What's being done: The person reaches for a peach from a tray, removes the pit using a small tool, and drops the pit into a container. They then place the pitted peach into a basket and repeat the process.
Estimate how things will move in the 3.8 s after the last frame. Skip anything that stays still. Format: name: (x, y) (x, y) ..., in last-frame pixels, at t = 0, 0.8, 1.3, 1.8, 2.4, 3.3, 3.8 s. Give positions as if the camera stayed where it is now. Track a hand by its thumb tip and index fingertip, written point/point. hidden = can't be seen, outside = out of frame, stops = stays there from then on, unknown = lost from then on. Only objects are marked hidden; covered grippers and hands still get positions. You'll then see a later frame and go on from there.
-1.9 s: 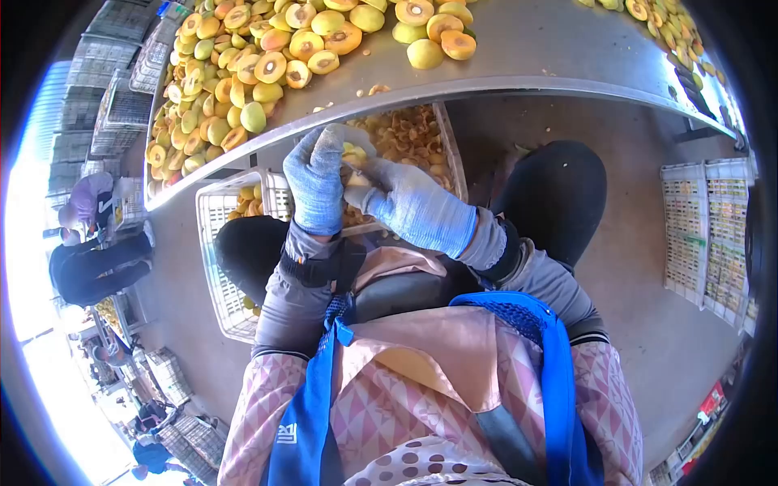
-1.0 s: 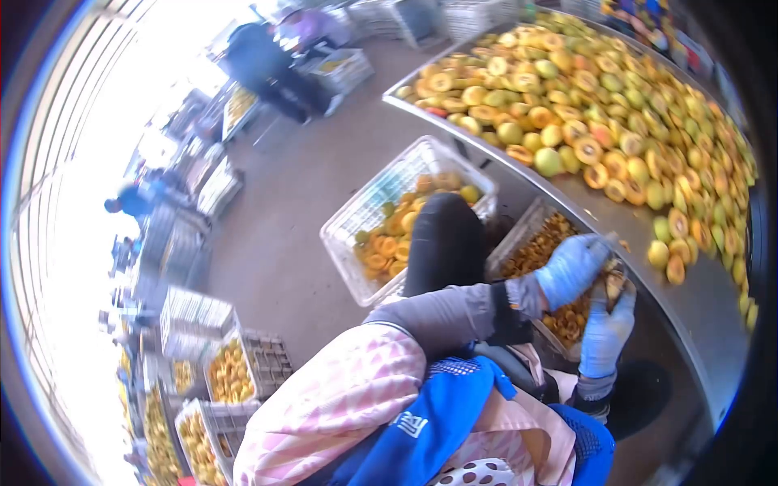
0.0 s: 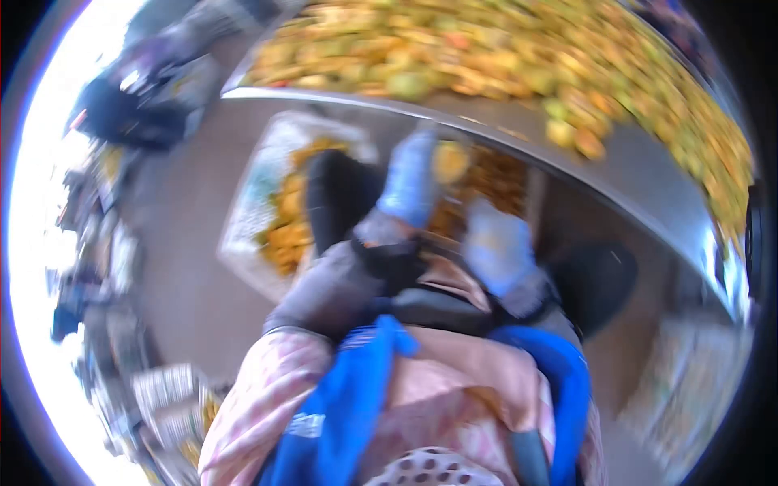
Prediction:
small pitting knife: (498, 181) (495, 192) (572, 161) (618, 109) (545, 94) (573, 86) (536, 138)
yellow-green peach half: hidden hidden hidden hidden hidden (528, 103) (505, 134)
left hand: (454, 144)/(460, 146) (255, 150)/(252, 145) (489, 105)/(489, 101) (583, 141)/(604, 115) (509, 119)/(523, 105) (523, 67)/(537, 89) (504, 126)/(516, 117)
right hand: (470, 223)/(475, 221) (481, 199)/(489, 185) (560, 166)/(568, 161) (609, 109)/(613, 115) (542, 96)/(550, 100) (562, 102)/(570, 97) (512, 147)/(529, 131)

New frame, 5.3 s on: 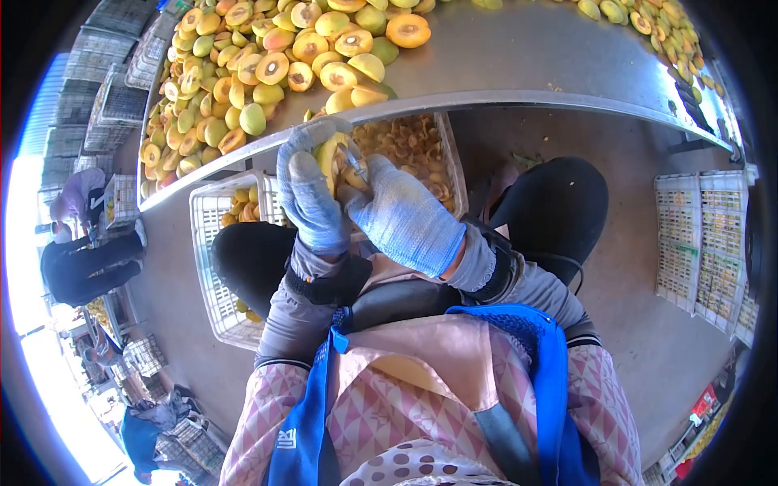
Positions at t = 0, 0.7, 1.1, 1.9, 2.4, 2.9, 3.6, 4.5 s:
small pitting knife: (354, 168) (346, 187) (349, 192) (339, 205) (343, 196) (357, 190) (358, 188) (373, 162)
yellow-green peach half: (337, 163) (329, 177) (332, 180) (339, 175) (343, 172) (270, 179) hidden hidden
left hand: (304, 160)/(329, 133) (323, 155)/(328, 131) (315, 152)/(335, 138) (293, 136)/(347, 143) (301, 134)/(348, 137) (230, 157)/(270, 140) (153, 212)/(161, 208) (143, 164)/(146, 161)
right hand: (342, 200)/(358, 180) (352, 211)/(362, 181) (353, 220)/(358, 184) (331, 232)/(329, 202) (339, 222)/(338, 191) (362, 205)/(376, 184) (351, 206)/(363, 186) (363, 181)/(371, 162)

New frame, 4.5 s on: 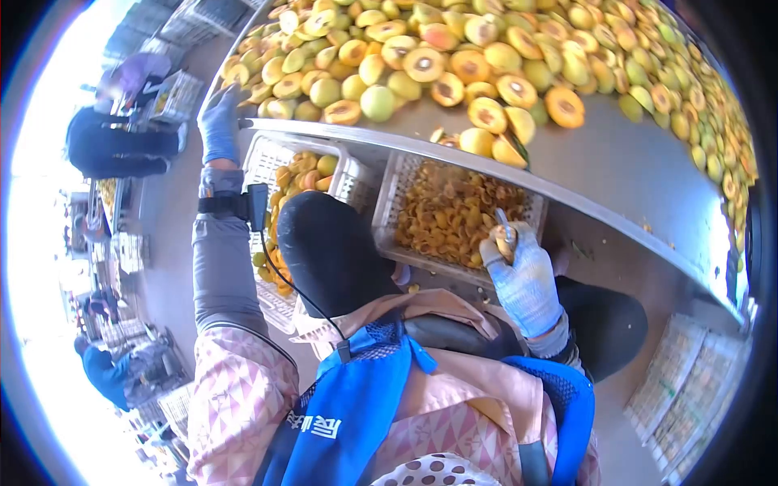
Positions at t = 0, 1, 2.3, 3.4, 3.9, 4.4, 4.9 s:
small pitting knife: (504, 234) (432, 200) (410, 229) (410, 233) (402, 232) (406, 235) (414, 227)
left hand: (237, 88)/(240, 86) (293, 159)/(290, 161) (288, 202)/(277, 196) (286, 264)/(281, 264) (267, 253)/(256, 239) (281, 221)/(270, 206) (303, 168)/(297, 156)
right hand: (488, 246)/(502, 233) (415, 210)/(429, 203) (398, 237)/(411, 226) (398, 243)/(408, 235) (391, 241)/(400, 232) (394, 244)/(407, 234) (402, 235)/(417, 225)

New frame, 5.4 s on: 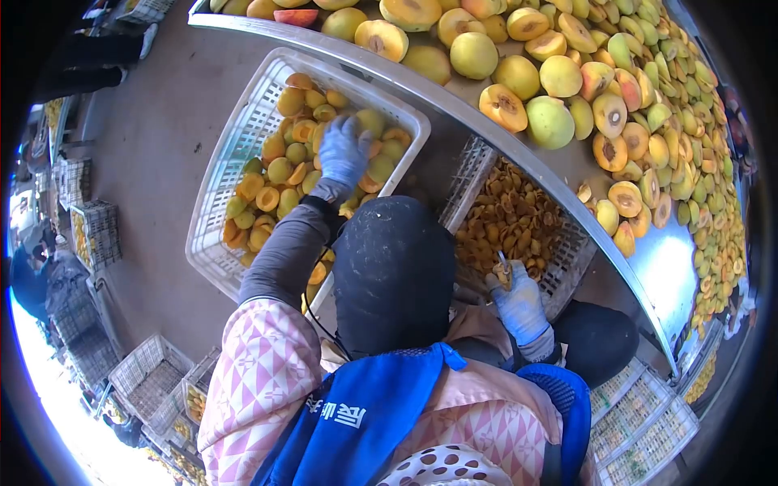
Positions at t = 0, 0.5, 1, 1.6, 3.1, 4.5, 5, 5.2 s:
small pitting knife: (503, 270) (503, 258) (506, 275) (509, 268) (521, 299) (564, 366) (608, 349) (629, 337)
orange peach half: (502, 108) (502, 108) (502, 108) (502, 108) (502, 108) (502, 108) (521, 103) (585, 162)
left hand: (366, 136)/(353, 117) (385, 126)/(375, 112) (347, 186)/(335, 158) (285, 160)/(272, 149) (281, 292)/(280, 279) (325, 176)/(326, 174) (537, 123)/(521, 89) (600, 194)/(604, 144)
right hand: (491, 280)/(502, 266) (488, 268)/(496, 255) (495, 286)/(503, 272) (495, 277)/(503, 265) (504, 309)/(516, 292) (549, 383)/(564, 365) (595, 368)/(605, 349) (619, 355)/(625, 330)

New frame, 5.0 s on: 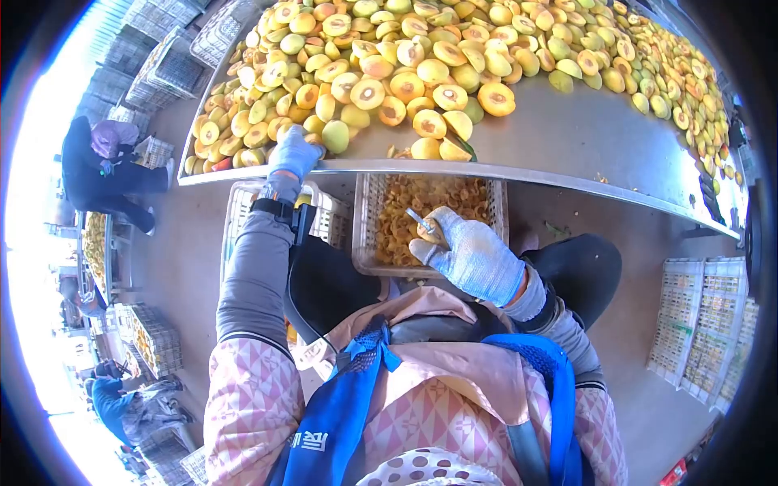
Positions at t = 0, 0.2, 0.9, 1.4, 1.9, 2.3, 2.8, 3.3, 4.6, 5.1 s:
small pitting knife: (425, 227) (434, 201) (446, 208) (435, 212) (431, 222) (429, 224) (427, 233) (423, 236) (421, 246) (423, 240)
orange peach half: (312, 141) (320, 142) (398, 205) (424, 210) (423, 212) (421, 212) (418, 214) (423, 216) (427, 222) (421, 216)
left hand: (319, 144)/(304, 135) (329, 147)/(322, 124) (411, 212)/(404, 186) (428, 204)/(431, 179) (410, 196)/(421, 186) (413, 194)/(421, 185) (406, 193)/(424, 190) (413, 188)/(430, 191) (431, 202)/(436, 205) (421, 198)/(424, 196)
right hand: (419, 249)/(434, 231) (423, 220)/(437, 201) (430, 226)/(448, 213) (427, 235)/(445, 219) (416, 244)/(435, 224) (421, 247)/(437, 224) (425, 253)/(440, 229) (420, 260)/(432, 240) (417, 273)/(410, 249) (425, 258)/(432, 235)

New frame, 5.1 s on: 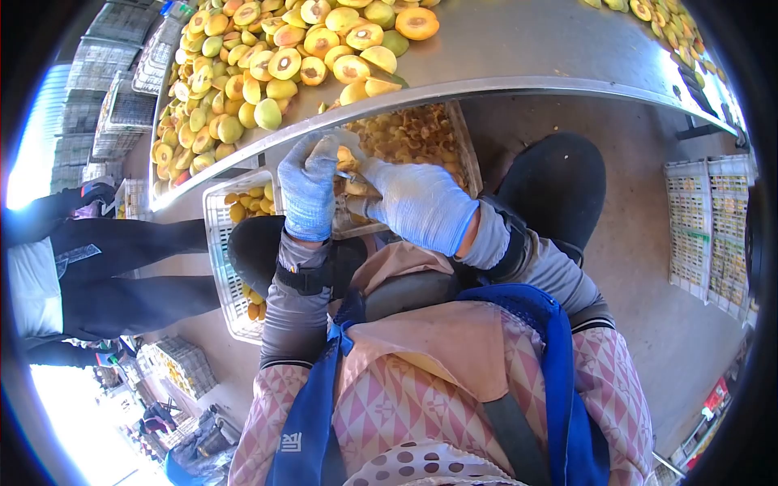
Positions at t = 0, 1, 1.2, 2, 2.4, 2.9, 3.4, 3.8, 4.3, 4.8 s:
small pitting knife: (353, 183) (344, 171) (358, 158) (361, 163) (369, 152) (378, 114) (367, 129) (363, 152) (365, 167) (359, 176)
orange peach half: (345, 159) (320, 176) (317, 173) hidden hidden hidden hidden hidden hidden hidden
yellow peach half with pale pit: (284, 64) (284, 64) (284, 64) (284, 64) (284, 60) (317, 91) (330, 134) (346, 146) (348, 156) (350, 157)
left hand: (332, 140)/(342, 138) (333, 166)/(318, 143) (335, 167)/(311, 144) (204, 182)/(201, 171) (284, 65)/(273, 48) (322, 91)/(322, 76) (278, 126)/(337, 112) (307, 120)/(341, 108) (313, 122)/(350, 111) (315, 129)/(344, 123)
right hand: (360, 202)/(364, 176) (349, 195)/(365, 181) (355, 183)/(375, 166) (360, 181)/(375, 168) (367, 169)/(384, 152) (365, 133)/(377, 113) (355, 154)/(364, 122) (366, 177)/(385, 152) (374, 191)/(389, 167) (363, 201)/(378, 174)

